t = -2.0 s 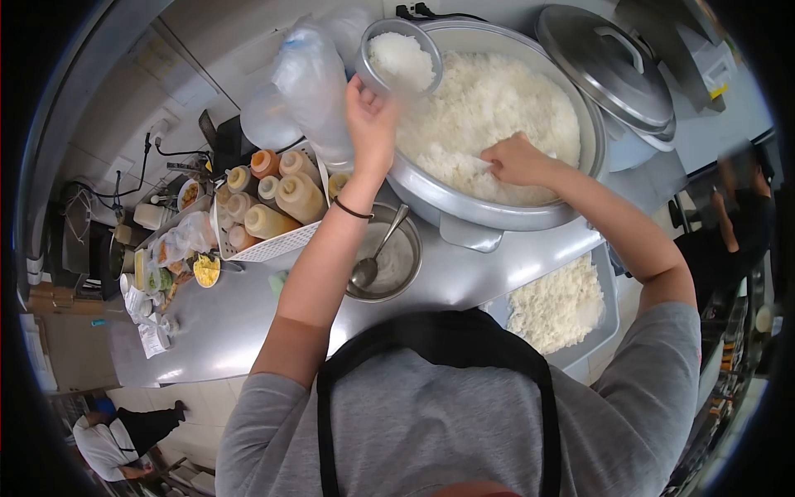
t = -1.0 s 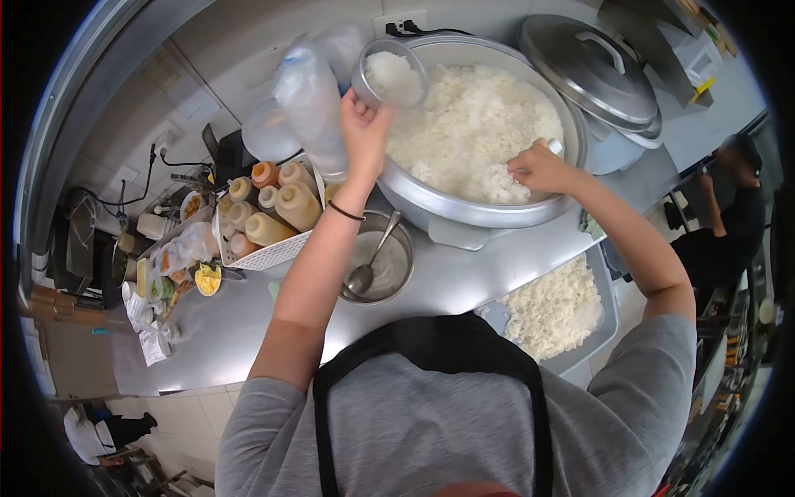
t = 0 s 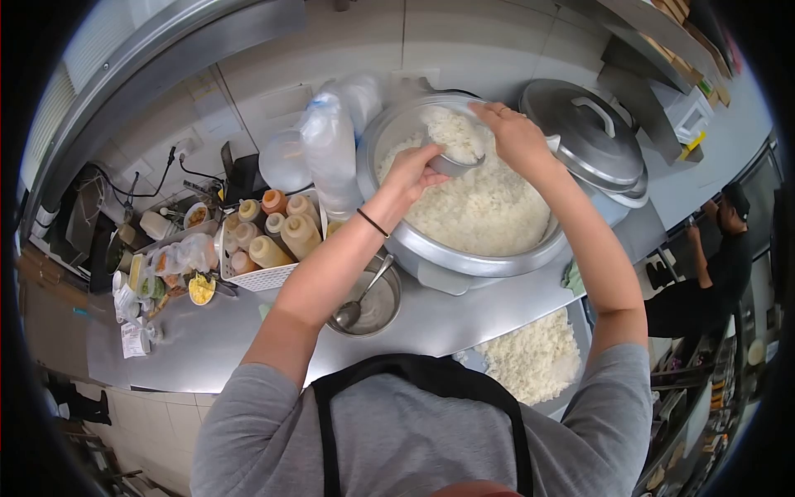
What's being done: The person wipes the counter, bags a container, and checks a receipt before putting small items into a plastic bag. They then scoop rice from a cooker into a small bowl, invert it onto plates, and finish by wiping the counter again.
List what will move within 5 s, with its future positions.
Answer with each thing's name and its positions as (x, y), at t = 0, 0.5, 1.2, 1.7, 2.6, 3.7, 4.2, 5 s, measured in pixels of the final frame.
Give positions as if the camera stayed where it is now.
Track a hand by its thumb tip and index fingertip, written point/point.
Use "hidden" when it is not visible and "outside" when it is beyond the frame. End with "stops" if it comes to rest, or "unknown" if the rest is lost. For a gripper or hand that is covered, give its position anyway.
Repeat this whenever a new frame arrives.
small round metal bowl (rice mold): (453, 149) (446, 136) (458, 149) (443, 140) (431, 142) (237, 348) (245, 345) (237, 349)
white plastic rice paddle: (497, 129) (513, 110) (495, 119) (481, 132) (483, 132) (265, 353) (245, 353) (247, 345)
left hand: (439, 141)/(444, 147) (428, 134)/(434, 136) (433, 144)/(438, 147) (419, 139)/(425, 141) (407, 141)/(413, 144) (223, 360)/(232, 358) (237, 344)/(233, 331) (218, 350)/(222, 349)
right hand: (503, 129)/(481, 105) (527, 137)/(511, 105) (510, 131)/(494, 109) (492, 143)/(474, 121) (492, 140)/(468, 114) (268, 363)/(269, 349) (246, 360)/(247, 351) (246, 354)/(247, 345)

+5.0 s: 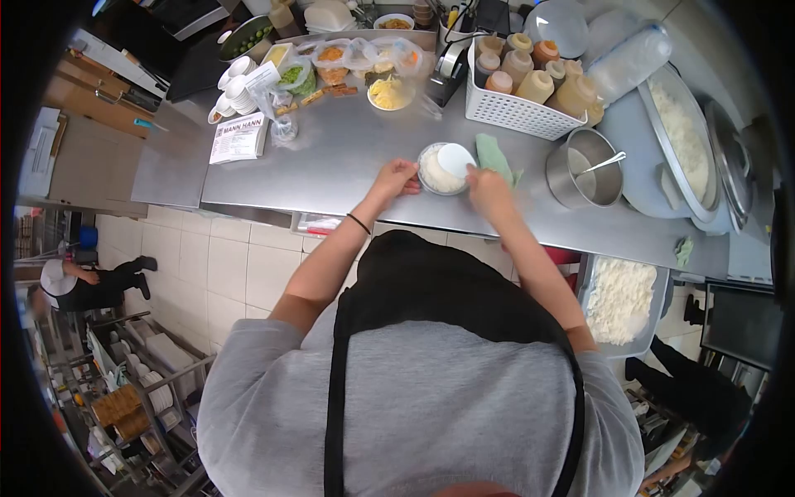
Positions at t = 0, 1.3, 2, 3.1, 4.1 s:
small round metal bowl (rice mold): (443, 169) (446, 168) (449, 163) (438, 139) (438, 139)
white plastic rice paddle: (466, 168) (468, 154) (462, 163) (597, 164) (597, 164)
light green cleaning cloth: (494, 159) (494, 159) (494, 159) (484, 172) (496, 162)
left hand: (418, 162)/(416, 165) (425, 157)/(423, 159) (434, 173)/(430, 176) (495, 184)/(500, 161) (507, 464)/(526, 465)
right hand: (467, 177)/(469, 168) (476, 167)/(473, 157) (468, 167)/(469, 162) (508, 195)/(502, 186) outside

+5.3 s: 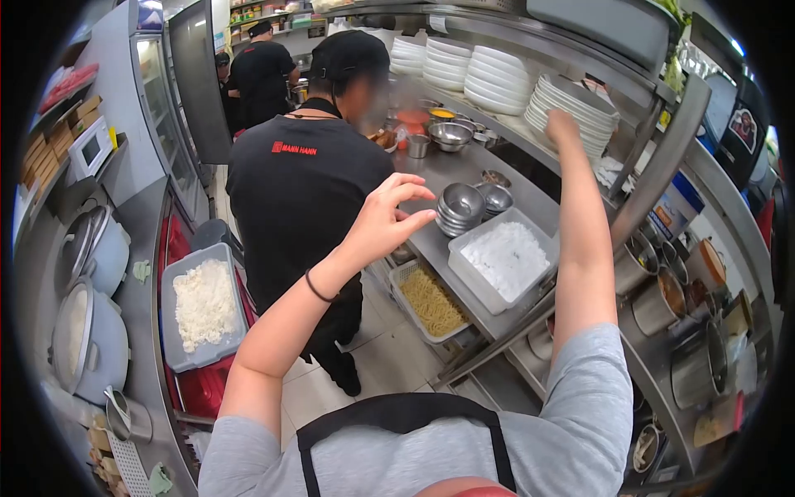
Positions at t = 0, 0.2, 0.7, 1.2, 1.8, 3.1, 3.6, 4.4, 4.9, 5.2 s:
white round plate: (580, 96) (579, 91) (571, 82) (484, 57) (328, 258) hidden outside outside hidden hidden
white round plate: hidden hidden hidden (560, 83) (577, 96) hidden outside outside outside outside
left hand: (430, 212)/(431, 196) (424, 190)/(427, 176) (398, 178)/(399, 171) (391, 94)/(407, 105) (273, 293)/(284, 274) unknown
right hand: (550, 121)/(549, 114) (566, 93)/(566, 86) (570, 78)/(565, 68) (525, 87)/(530, 67) (539, 80)/(539, 79) unknown

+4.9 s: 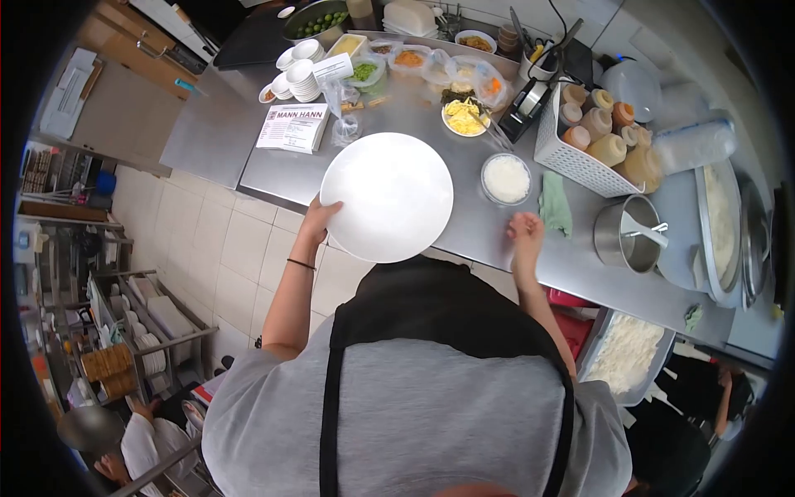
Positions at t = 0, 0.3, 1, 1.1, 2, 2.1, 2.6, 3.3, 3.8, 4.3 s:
small round metal bowl (rice mold): (506, 179) (505, 177) (507, 194) (504, 204) (505, 194) (489, 173) (441, 168) (425, 150) (418, 144) (468, 116)
white round plate: (386, 196) (394, 191) (491, 203) (494, 204) (494, 205) (494, 205) (494, 205) (491, 201) (503, 203) (627, 312)
left hand: (342, 199)/(338, 185) (344, 190)/(344, 174) (444, 190)/(441, 171) (442, 184)/(439, 158) (485, 216)/(501, 199) (475, 201)/(482, 178) (432, 177)/(432, 172) (401, 158)/(414, 156) (393, 150)/(409, 147) (448, 123)/(466, 118)
right hand: (510, 212)/(514, 209) (515, 195)/(515, 198) (512, 217)/(516, 206) (500, 233)/(498, 223) (528, 213)/(529, 200) (529, 206)/(533, 195) (504, 203)/(506, 200) (535, 213)/(550, 206) (558, 209)/(566, 205) (647, 359)/(647, 352)

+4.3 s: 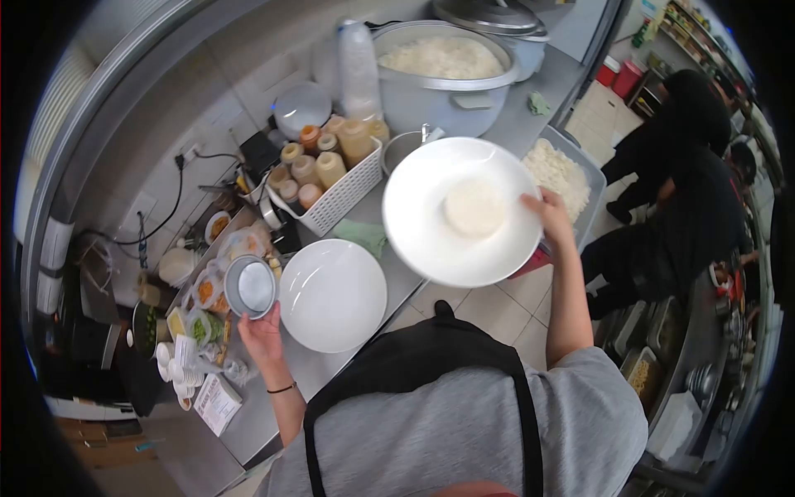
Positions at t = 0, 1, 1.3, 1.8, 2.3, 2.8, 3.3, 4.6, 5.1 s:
small round metal bowl (rice mold): (251, 287) (322, 190) (326, 189) (318, 174) (319, 167) (332, 145) (336, 132) (380, 83) (421, 43)
white plastic rice paddle: (435, 135) (435, 135) (435, 135) (411, 151) (443, 26) (434, 39) (460, 61) (481, 72) (476, 61)
white round plate: (463, 211) (530, 107) stops
left hand: (244, 312)/(248, 294) (327, 210)/(319, 200) (329, 209)/(323, 200) (318, 193)/(313, 184) (322, 184)/(313, 176) (336, 156)/(323, 153) (338, 144)/(325, 142) (370, 93)/(367, 89) (425, 44)/(409, 46)
right hand: (523, 195)/(519, 192) (549, 121)/(547, 124) (521, 127)/(522, 137) (416, 146)/(415, 147) (453, 27)/(440, 26) (438, 39)/(437, 39) (468, 67)/(465, 67) (478, 78)/(474, 75) (479, 56)/(477, 58)

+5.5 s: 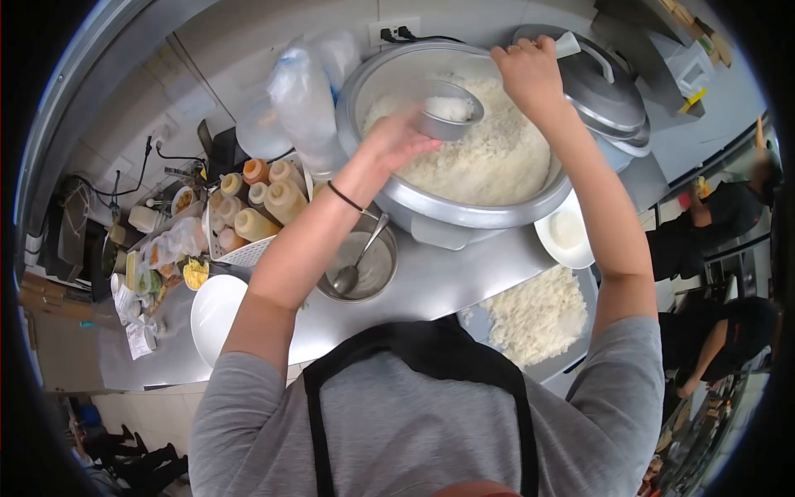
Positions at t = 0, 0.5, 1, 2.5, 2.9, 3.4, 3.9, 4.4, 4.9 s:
small round metal bowl (rice mold): (447, 111) (406, 87) (404, 88) (424, 91) (381, 67) stops
white plastic rice paddle: (515, 60) (494, 125) (495, 146) (474, 75) (433, 105) (421, 125) (445, 130) (428, 149) (425, 150)
left hand: (420, 98)/(429, 105) (381, 81)/(394, 87) (378, 84)/(393, 89) (403, 87)/(402, 93) (367, 79)/(372, 81) stops
right hand: (509, 70)/(501, 65) (495, 139)/(495, 139) (480, 162)/(486, 163) (484, 76)/(465, 65) (435, 108)/(432, 104) (413, 140)/(416, 137) (440, 130)/(443, 131) (422, 151)/(426, 150) (419, 158)/(419, 155)

